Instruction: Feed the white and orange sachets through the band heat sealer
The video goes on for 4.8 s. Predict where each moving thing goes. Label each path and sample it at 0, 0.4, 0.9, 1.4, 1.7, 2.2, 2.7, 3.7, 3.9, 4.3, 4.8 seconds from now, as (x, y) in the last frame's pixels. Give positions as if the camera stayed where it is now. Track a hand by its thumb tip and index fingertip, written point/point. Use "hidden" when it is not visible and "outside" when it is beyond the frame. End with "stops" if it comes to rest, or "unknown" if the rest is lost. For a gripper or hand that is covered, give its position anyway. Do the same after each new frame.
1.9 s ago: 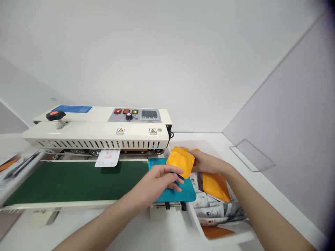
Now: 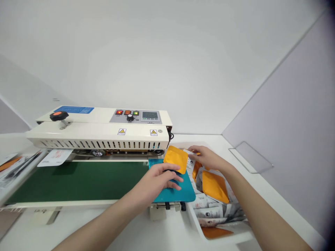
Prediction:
orange sachet: (175, 159) (172, 159) (157, 157) (78, 159) stops
white sachet with black print: (189, 162) (189, 159) (198, 148) (188, 165) (184, 166) (180, 163) (179, 163) (177, 162) (177, 162) (174, 159) (160, 158)
white sachet with red print: hidden hidden hidden hidden hidden hidden hidden (192, 164) (191, 164) (190, 161) (189, 156)
left hand: (177, 172)/(180, 169) (173, 171)/(175, 165) (164, 172)/(162, 161) (183, 179)/(186, 174) (181, 177)/(186, 175) (177, 172)/(181, 170) (178, 173)/(181, 169) (177, 172)/(179, 168) (176, 171)/(179, 167) (175, 171)/(176, 165) (162, 173)/(161, 161)
right hand: (189, 156)/(187, 155) (189, 155)/(186, 155) (198, 141)/(194, 139) (190, 155)/(189, 156) (190, 157)/(185, 155) (186, 156)/(181, 152) (189, 172)/(181, 165) (189, 157)/(186, 157) (189, 165)/(184, 155) (189, 163)/(186, 151) (190, 154)/(190, 151)

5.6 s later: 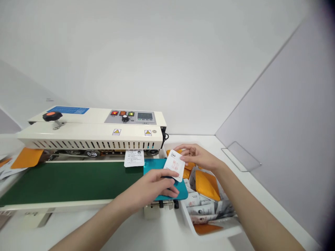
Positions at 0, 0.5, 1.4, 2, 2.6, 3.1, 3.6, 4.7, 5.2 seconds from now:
white sachet with red print: (175, 165) (164, 162) (153, 165) (160, 164) (166, 165) (159, 163) (152, 158) outside outside
orange sachet: hidden (183, 159) (185, 155) (184, 154) (184, 155) (183, 155) (181, 155) (178, 161) (176, 162)
left hand: (174, 180)/(179, 177) (171, 177)/(173, 172) (170, 177)/(174, 173) (170, 174)/(174, 171) (170, 171)/(174, 172) (168, 172)/(172, 171) (154, 166)/(159, 163) (177, 176)/(180, 172) (174, 176)/(179, 176)
right hand: (181, 158)/(173, 152) (181, 165)/(178, 149) (180, 151)/(180, 151) (180, 156)/(179, 154) (181, 156)/(180, 148) (182, 154)/(179, 148) (183, 154)/(179, 148) (182, 159)/(180, 156) (182, 154)/(175, 150)

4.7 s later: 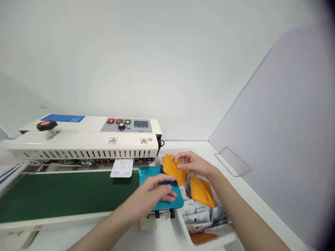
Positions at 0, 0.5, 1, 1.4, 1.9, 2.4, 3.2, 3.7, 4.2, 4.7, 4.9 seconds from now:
orange sachet: (174, 168) (170, 169) (164, 169) (164, 170) (164, 170) (163, 170) (163, 171) (164, 171) (150, 168) (134, 169) (134, 169)
white sachet with red print: hidden hidden hidden (183, 162) (179, 161) (177, 157) (178, 159) (179, 160) (177, 160) (183, 158) (173, 165)
left hand: (173, 184)/(176, 180) (170, 184)/(175, 184) (169, 181)/(173, 181) (170, 179)/(173, 181) (167, 179)/(173, 181) (168, 180)/(174, 182) (168, 179)/(173, 182) (165, 177)/(170, 178) (150, 172)/(156, 172) (152, 181)/(158, 176) (167, 183)/(171, 179)
right hand: (178, 166)/(176, 163) (178, 161)/(171, 157) (189, 173)/(191, 176) (183, 157)/(184, 159) (177, 163)/(175, 162) (183, 155)/(179, 155) (181, 158)/(178, 155) (179, 159)/(178, 156) (181, 158)/(177, 155) (183, 152)/(179, 148) (180, 160)/(172, 153)

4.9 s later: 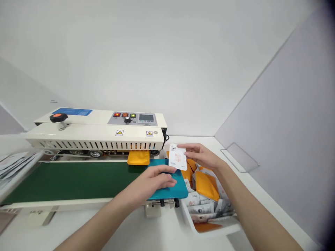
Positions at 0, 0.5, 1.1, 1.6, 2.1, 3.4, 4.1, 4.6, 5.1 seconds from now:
white sachet with red print: (178, 158) (173, 155) (170, 158) (169, 160) (167, 161) (168, 157) (162, 157) (150, 159) (83, 157)
bunch of white sachets: (200, 206) (200, 206) (200, 206) (197, 211) (199, 215) (200, 192) stops
white sachet with black print: hidden hidden hidden hidden hidden (185, 162) (178, 155) (179, 152) (176, 164)
left hand: (172, 173)/(176, 170) (173, 171)/(176, 167) (173, 172)/(175, 167) (171, 172)/(175, 169) (172, 172)/(174, 169) (171, 170)/(173, 167) (158, 167)/(162, 163) (155, 173)/(159, 164) (170, 171)/(175, 171)
right hand: (185, 153)/(177, 147) (182, 152)/(174, 146) (194, 166)/(195, 166) (203, 233)/(185, 204) (194, 211)/(187, 205) (184, 169)/(180, 157) (182, 152)/(181, 154) (185, 144)/(182, 141) (180, 154)/(174, 150)

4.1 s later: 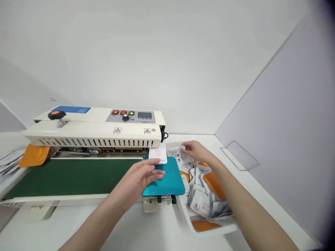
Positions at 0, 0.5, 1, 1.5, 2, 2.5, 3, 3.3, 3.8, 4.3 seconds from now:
white sachet with red print: (158, 153) (146, 155) (79, 153) stops
white sachet with black print: (176, 152) (178, 149) (174, 161) (171, 159) stops
white sachet with black print: hidden hidden hidden hidden (184, 152) (182, 150) (183, 154) (182, 157) (184, 160) (183, 155)
left hand: (155, 164)/(159, 160) (152, 169)/(156, 161) (167, 168)/(172, 168) (167, 168)/(170, 167) (167, 168)/(170, 168) (167, 168)/(170, 167) (168, 170)/(171, 166) (168, 169)/(171, 166) stops
right hand: (180, 150)/(180, 151) (183, 142)/(180, 139) (178, 151)/(172, 148) (179, 163)/(174, 151) (184, 155)/(184, 148) (181, 150)/(181, 149) (179, 147)/(182, 153) (177, 151)/(178, 155) (179, 154)/(177, 154) (181, 148)/(180, 148)

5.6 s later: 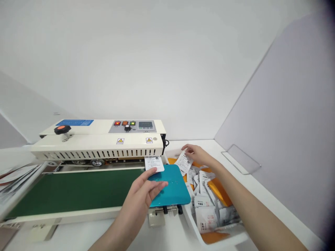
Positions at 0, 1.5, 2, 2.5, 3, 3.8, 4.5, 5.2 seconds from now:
white sachet with black print: (154, 163) (34, 173) stops
white sachet with black print: (184, 162) (175, 169) (174, 167) (172, 166) (172, 165) (171, 166) (155, 163) (140, 165)
white sachet with red print: hidden (183, 160) (184, 158) (180, 154) (181, 155) (185, 165) (183, 164) (175, 164)
left hand: (156, 180)/(154, 169) (171, 180)/(174, 175) (173, 180)/(176, 173) (172, 180)/(175, 173) (172, 181)/(174, 173) (173, 181)/(174, 173) (161, 179)/(158, 166) (176, 184)/(180, 178)
right hand: (185, 153)/(183, 151) (186, 169)/(179, 156) (183, 160)/(181, 153) (182, 160)/(177, 157) (184, 162)/(181, 157) (182, 165)/(180, 163) (184, 162)/(179, 155) (179, 158)/(178, 154)

